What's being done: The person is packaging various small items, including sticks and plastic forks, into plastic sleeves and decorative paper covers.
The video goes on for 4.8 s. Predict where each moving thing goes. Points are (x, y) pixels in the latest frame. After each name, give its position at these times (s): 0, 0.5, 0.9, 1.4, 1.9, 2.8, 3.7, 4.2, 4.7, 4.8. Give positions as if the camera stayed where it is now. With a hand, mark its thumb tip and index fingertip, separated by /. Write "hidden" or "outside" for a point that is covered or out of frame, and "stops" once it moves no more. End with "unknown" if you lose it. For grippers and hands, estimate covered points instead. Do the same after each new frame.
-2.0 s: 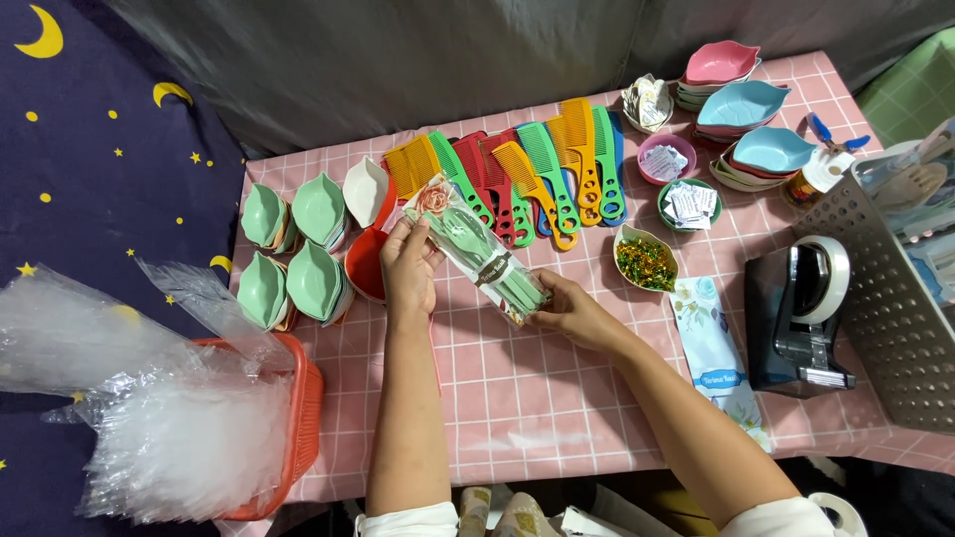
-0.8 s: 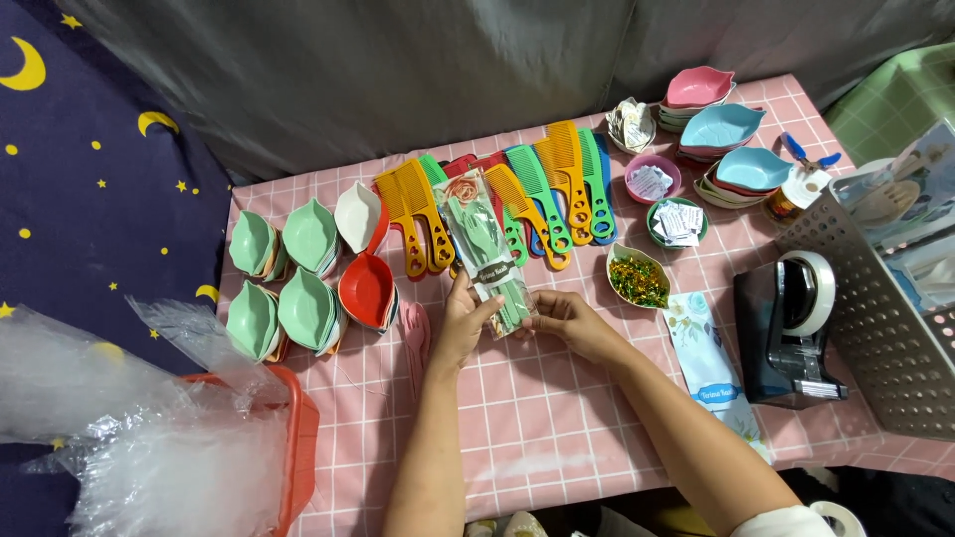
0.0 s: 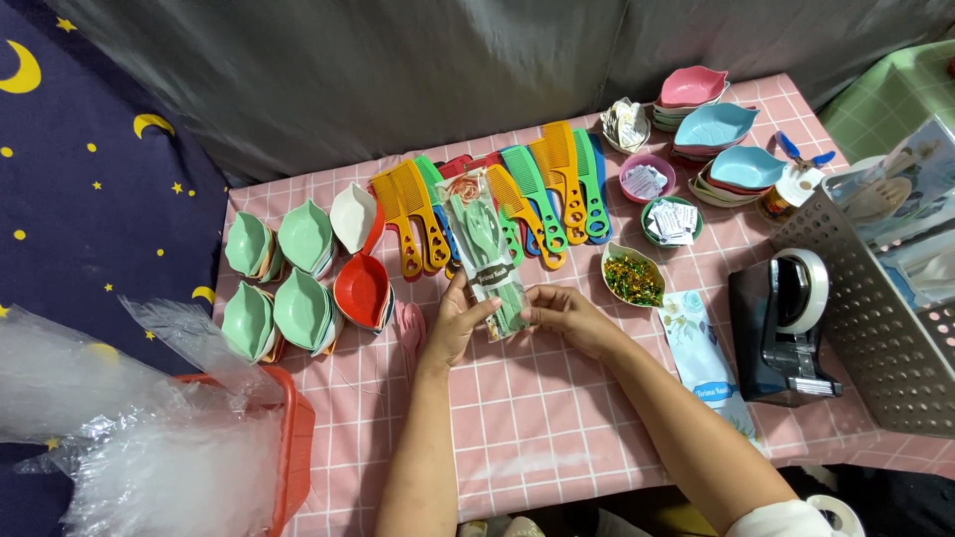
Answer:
packaged green cutlery set: (486, 255) (497, 281) (556, 346) (560, 370) (549, 358) (537, 347) (547, 329) (687, 316) outside outside
left hand: (509, 305)/(488, 258) (493, 280)/(494, 272) (528, 321)/(528, 307) (513, 288)/(516, 299) (521, 292)/(521, 302) (503, 284)/(506, 294) (464, 269)/(484, 285) (458, 272)/(480, 286) stops
right hand: (514, 316)/(514, 314) (531, 305)/(526, 303) (562, 263)/(563, 282) (542, 276)/(541, 292) (548, 266)/(546, 284) (542, 271)/(542, 284) (580, 271)/(578, 282) unknown

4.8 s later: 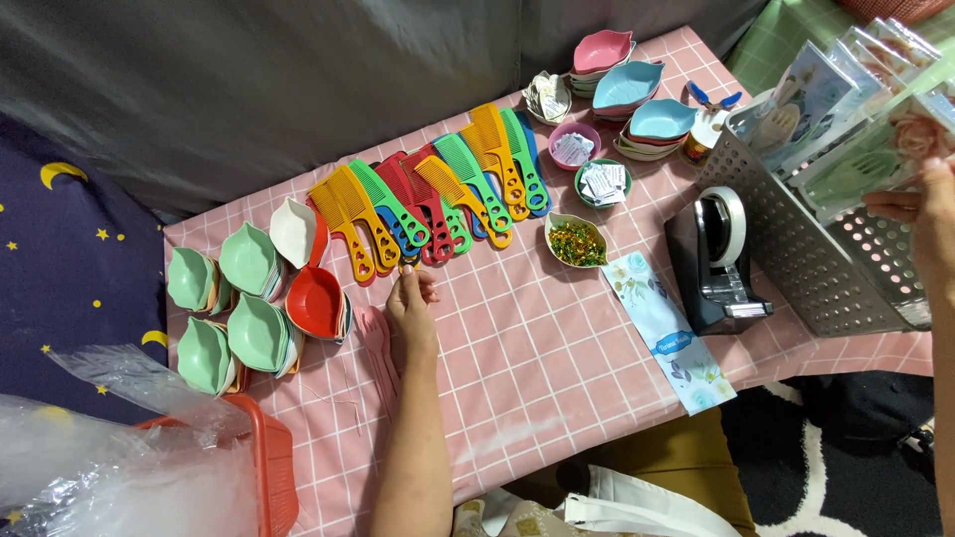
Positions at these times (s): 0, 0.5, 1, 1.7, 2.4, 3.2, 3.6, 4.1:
packaged green cutlery set: (873, 161) (804, 190) stops
blue floral paper card: (666, 328) (666, 328) (658, 323) (675, 330) (472, 266) (484, 283) (465, 243) (457, 248)
left hand: (406, 270)/(431, 280) (398, 270)/(426, 279) (384, 314)/(412, 321) (502, 373)/(509, 366) (462, 266)/(462, 276) (466, 277)/(466, 284) (474, 280)/(465, 280) (465, 279)/(456, 279)

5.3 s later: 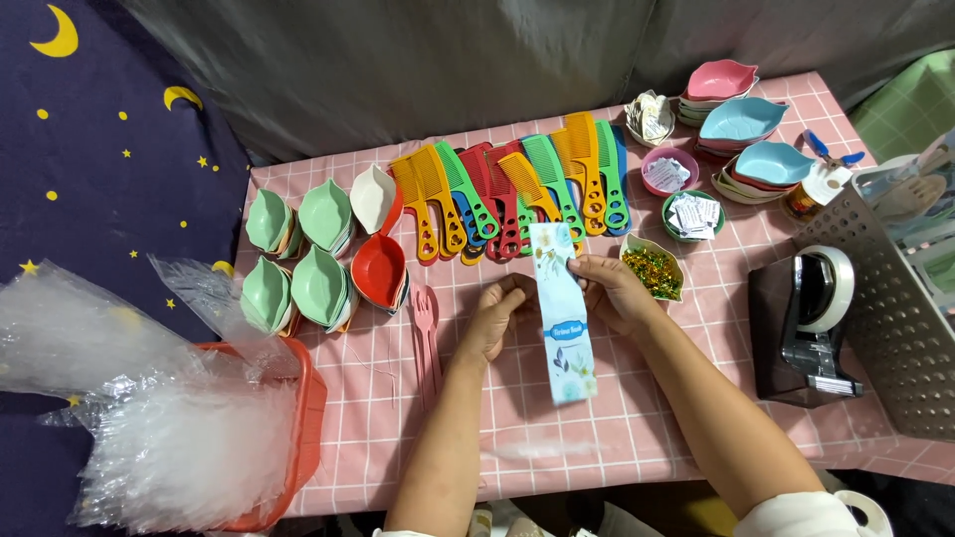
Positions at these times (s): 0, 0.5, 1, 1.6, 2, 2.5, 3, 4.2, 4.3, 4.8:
blue floral paper card: (563, 313) (551, 311) (547, 293) (545, 289) (548, 271) (553, 277) (555, 276) (566, 274) (561, 284) (570, 287)
clear plastic sleeve: (219, 310) (219, 310) (213, 305) (261, 303) (496, 281) (545, 337) (549, 344) (569, 338) (563, 352) (555, 353)
left hand: (532, 282)/(534, 284) (527, 278)/(526, 282) (288, 334)/(297, 307) (240, 290)/(240, 284) (492, 245)/(494, 246) (527, 267)/(527, 261) (515, 267)/(524, 265) (525, 285)/(518, 275) (519, 277)/(513, 268) (526, 272)/(519, 264)
right hand: (567, 261)/(573, 275) (550, 265)/(560, 283) (556, 272)/(564, 281) (558, 269)/(567, 279) (567, 265)/(590, 217) (555, 260)/(549, 264) (566, 254)/(550, 266) (567, 259)/(551, 263) (566, 260)/(553, 277) (564, 260)/(567, 279)

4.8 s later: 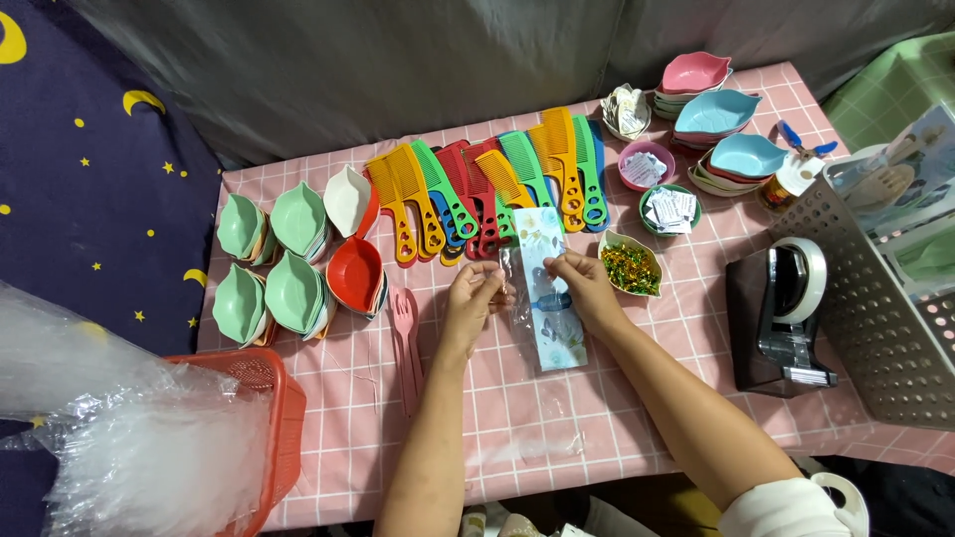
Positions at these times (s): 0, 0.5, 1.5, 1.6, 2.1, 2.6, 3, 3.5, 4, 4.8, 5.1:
blue floral paper card: (549, 288) (539, 274) (544, 284) (543, 284) (539, 288) (539, 288) (541, 288) (540, 287) (539, 288) (538, 289) (596, 216)
left hand: (504, 274)/(498, 265) (501, 280)/(506, 271) (496, 274)/(493, 263) (489, 270)/(482, 253) (508, 281)/(504, 264) (539, 298)/(519, 263) (509, 270)/(511, 254) (503, 272)/(506, 264) (499, 271)/(501, 272) (501, 275)/(503, 278) (507, 272)/(509, 274)
right hand: (542, 261)/(546, 280) (533, 276)/(531, 271) (539, 272)/(540, 282) (538, 282)/(540, 277) (539, 271)/(545, 259) (548, 266)/(542, 241) (531, 278)/(531, 272) (539, 272)/(538, 250) (538, 270)/(538, 253) (536, 285)/(544, 265) (595, 232)/(607, 219)

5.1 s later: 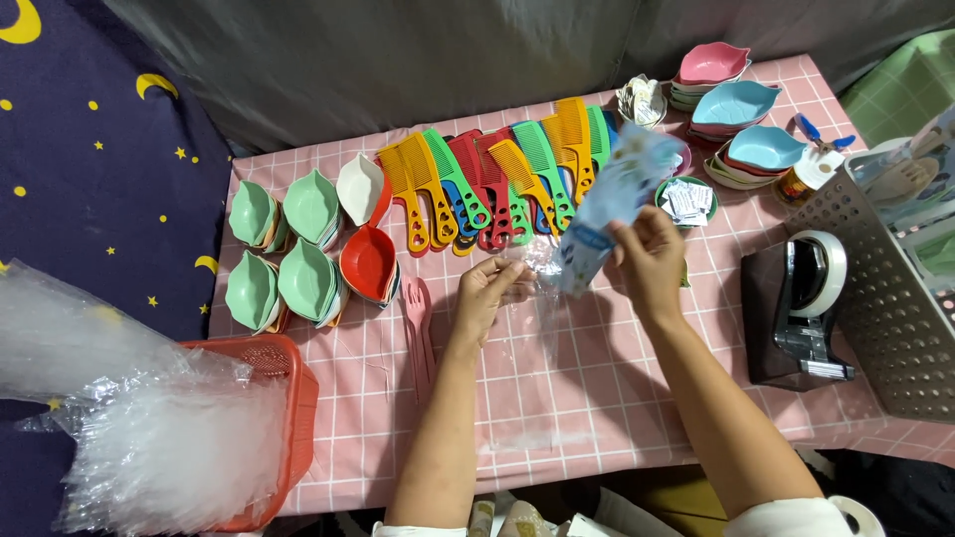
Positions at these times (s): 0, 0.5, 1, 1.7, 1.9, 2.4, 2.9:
blue floral paper card: (613, 207) (634, 132) (611, 121) (596, 131) (592, 134) (581, 146) (571, 153)
right hand: (612, 224)/(624, 211) (638, 156)/(644, 148) (609, 150)/(621, 137) (594, 155)/(604, 139) (591, 156)/(601, 142) (579, 168)/(591, 156) (572, 171)/(586, 159)

